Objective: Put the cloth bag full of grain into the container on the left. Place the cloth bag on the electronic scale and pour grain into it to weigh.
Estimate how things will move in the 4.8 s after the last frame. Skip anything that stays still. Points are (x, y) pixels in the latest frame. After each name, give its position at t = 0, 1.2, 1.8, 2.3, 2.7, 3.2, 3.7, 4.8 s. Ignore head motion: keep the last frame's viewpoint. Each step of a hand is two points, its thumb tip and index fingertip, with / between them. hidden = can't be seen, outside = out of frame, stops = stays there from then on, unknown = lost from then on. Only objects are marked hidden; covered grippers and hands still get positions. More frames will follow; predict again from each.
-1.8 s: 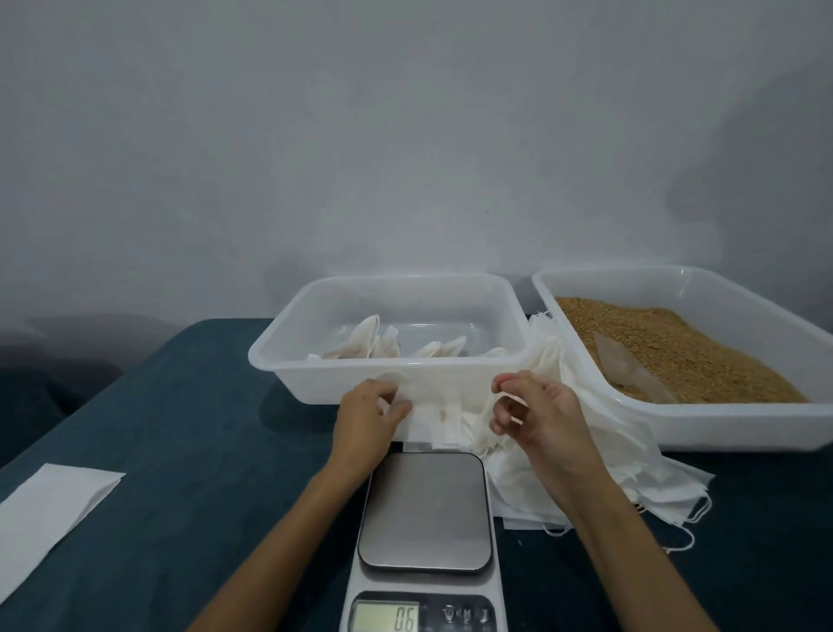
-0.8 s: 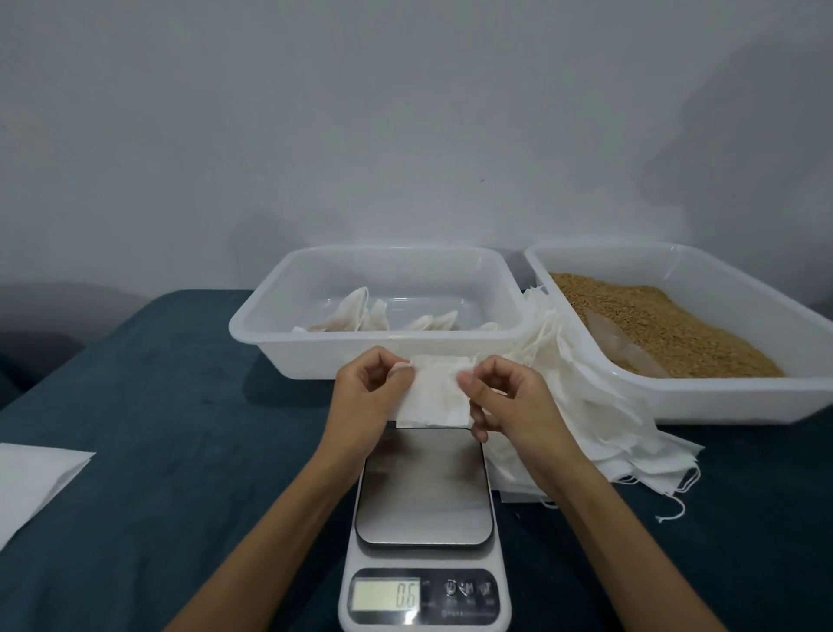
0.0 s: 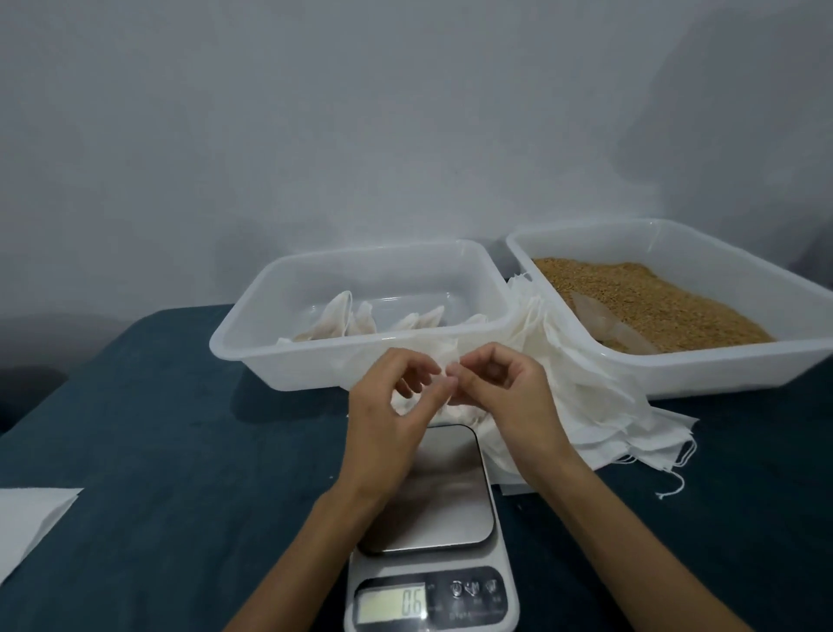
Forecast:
white cloth drawstring bag: (431, 369) (437, 372) (421, 379) (427, 387) (429, 389) (444, 402) (447, 435) (429, 414)
clear plastic scoop: (610, 324) (610, 324) (610, 324) (610, 324) (610, 324) (610, 324) hidden (641, 313)
left hand: (450, 378)/(436, 375) (423, 378)/(419, 383) (392, 357)/(407, 363) (398, 361)/(414, 379) (394, 360)/(412, 392) (465, 411)/(469, 388) (506, 445)/(491, 403) (475, 420)/(458, 392)
right hand: (452, 370)/(456, 369) (468, 353)/(466, 369) (450, 360)/(451, 379) (446, 359)/(454, 394) (457, 355)/(469, 397) (460, 325)/(461, 400) (391, 354)/(432, 441) (670, 323)/(678, 318)

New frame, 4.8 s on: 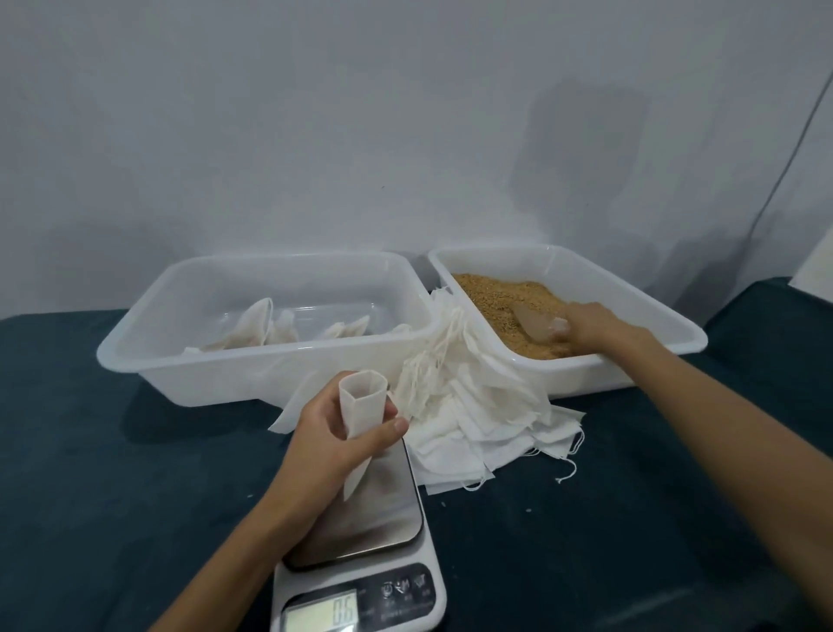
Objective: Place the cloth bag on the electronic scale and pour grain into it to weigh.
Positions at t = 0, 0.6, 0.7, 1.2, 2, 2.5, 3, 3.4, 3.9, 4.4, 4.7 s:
clear plastic scoop: (541, 324) (530, 333) (528, 332) (545, 340) (506, 303) (427, 368) (426, 355) (417, 365) (412, 367) (410, 365) (405, 366)
right hand: (564, 333)/(569, 330) (567, 332)/(559, 323) (564, 326)/(551, 318) (583, 342)/(568, 327) (548, 323)/(547, 308) (477, 352)/(461, 330) (489, 331)/(465, 311) (479, 334)/(456, 316) (476, 330)/(455, 314) (476, 325)/(450, 309) (470, 317)/(444, 304)

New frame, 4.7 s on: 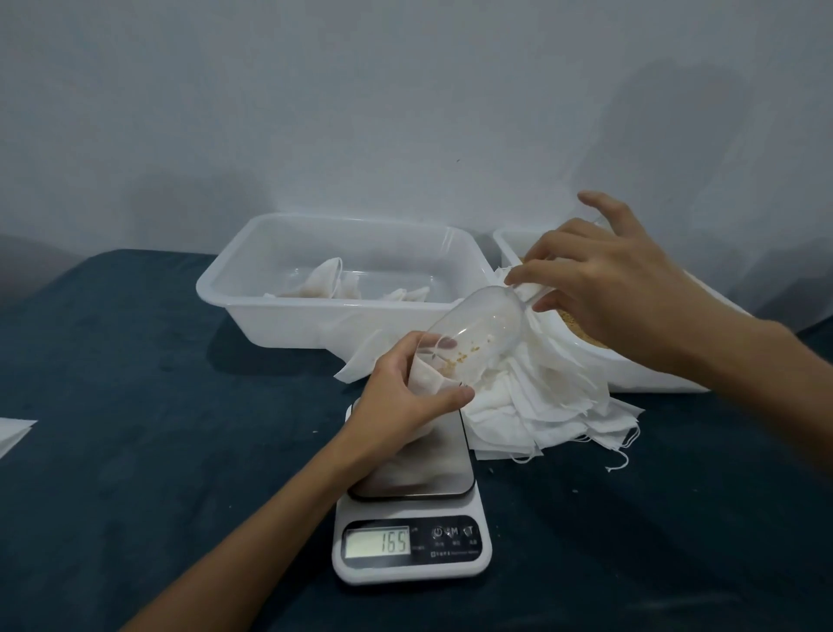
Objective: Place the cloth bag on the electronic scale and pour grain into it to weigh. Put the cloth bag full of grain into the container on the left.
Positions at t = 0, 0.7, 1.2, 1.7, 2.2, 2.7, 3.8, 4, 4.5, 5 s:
white cloth drawstring bag: (428, 383) (428, 386) (409, 386) (427, 409) (424, 405) (437, 386) (357, 286) (373, 288) stops
white cloth drawstring bag: (363, 356) (363, 356) (363, 356) (363, 356) (363, 356) (363, 356) (363, 356) (363, 356) (361, 351) (440, 325)
clear plastic scoop: (476, 332) (471, 333) (591, 266) (590, 330) (623, 334) stops
left hand: (470, 393)/(454, 347) (463, 391)/(445, 334) (425, 340)/(430, 310) (455, 376)/(454, 312) (465, 376)/(438, 294) (456, 375)/(451, 364) (349, 263)/(345, 267) (368, 265)/(351, 256) (369, 368)/(346, 349) (437, 328)/(446, 327)
right hand: (547, 293)/(523, 277) (541, 285)/(522, 271) (610, 294)/(634, 300) (593, 329)/(615, 328) (433, 370)/(421, 368) (472, 336)/(477, 326) (525, 310)/(506, 309) (531, 308)/(511, 308) (508, 313)/(488, 320) (467, 328)/(447, 325)

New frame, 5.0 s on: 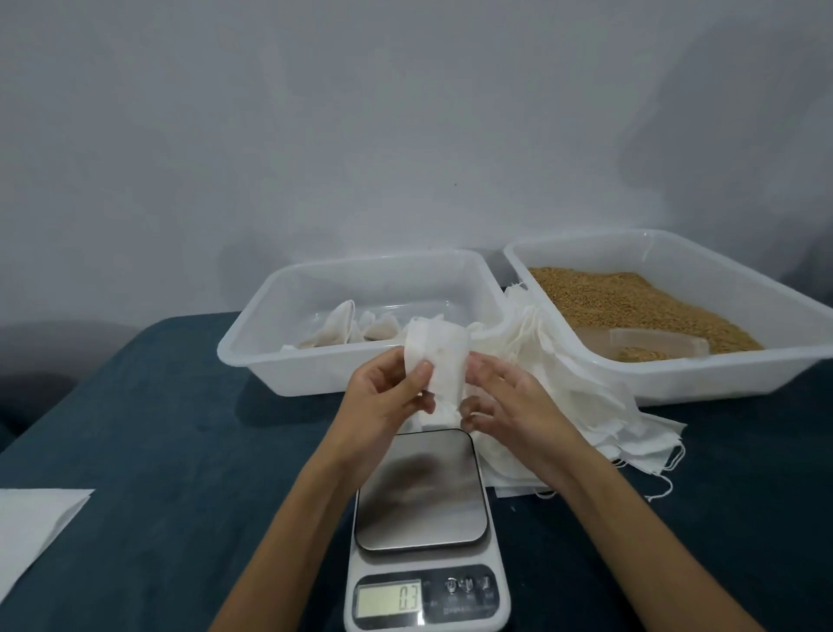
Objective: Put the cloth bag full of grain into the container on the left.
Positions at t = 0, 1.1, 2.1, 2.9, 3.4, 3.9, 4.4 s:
white cloth drawstring bag: (436, 361) (425, 364) (427, 385) (425, 385) (426, 394) (426, 398) (435, 393)
left hand: (431, 366)/(444, 362) (433, 388)/(445, 395) (420, 374)/(404, 350) (394, 367)/(385, 350) (401, 378)/(414, 369) (397, 377)/(404, 369) (399, 373)/(405, 367)
right hand: (462, 362)/(448, 359) (436, 388)/(452, 383) (452, 376)/(445, 379) (453, 373)/(450, 386) (435, 390)/(439, 405) (442, 388)/(476, 426) (466, 366)/(476, 411)

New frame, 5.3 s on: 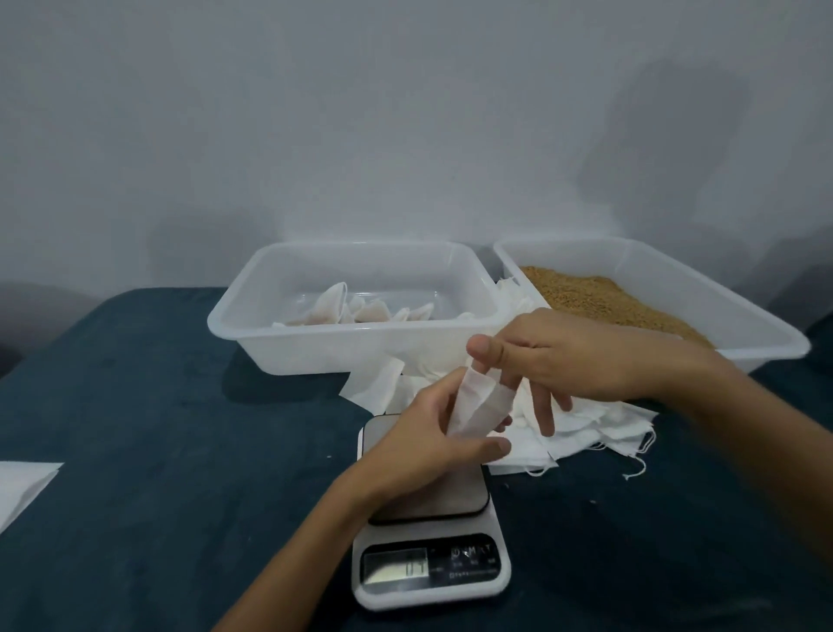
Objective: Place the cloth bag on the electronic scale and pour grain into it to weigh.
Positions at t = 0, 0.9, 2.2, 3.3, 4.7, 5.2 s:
white cloth drawstring bag: (479, 404) (469, 422) (444, 408) (438, 404) (442, 405) (445, 404)
clear plastic scoop: hidden hidden (623, 339) (633, 337) (507, 343) (511, 344)
left hand: (506, 434)/(507, 383) (507, 440)/(508, 407) (486, 404)/(474, 368) (479, 399)/(469, 362) (482, 402)/(471, 375) (486, 403)/(477, 369)
right hand: (465, 336)/(477, 401) (453, 328)/(481, 408) (604, 333)/(627, 320) (694, 325)/(669, 319) (589, 331)/(563, 318) (597, 315)/(568, 306)

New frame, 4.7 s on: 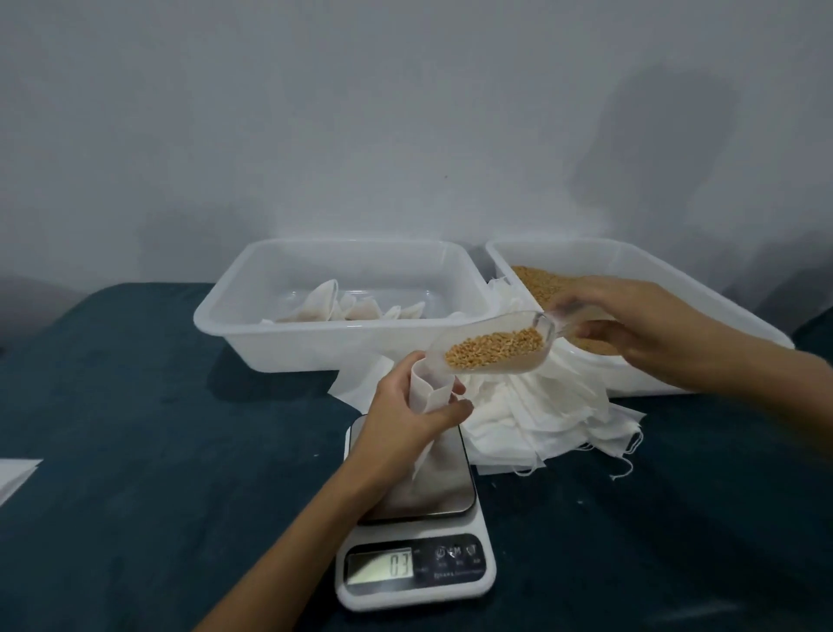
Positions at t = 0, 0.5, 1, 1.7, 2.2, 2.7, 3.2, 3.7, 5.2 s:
clear plastic scoop: (497, 343) (500, 344) (491, 347) (486, 347) (485, 347) (484, 346) stops
right hand: (578, 332)/(552, 318) (586, 316)/(558, 306) (578, 315)/(549, 300) (571, 315)/(543, 299) (568, 314)/(542, 300) (568, 312)/(540, 297) (567, 313)/(538, 297) (566, 312)/(537, 295) (564, 306)/(537, 289)

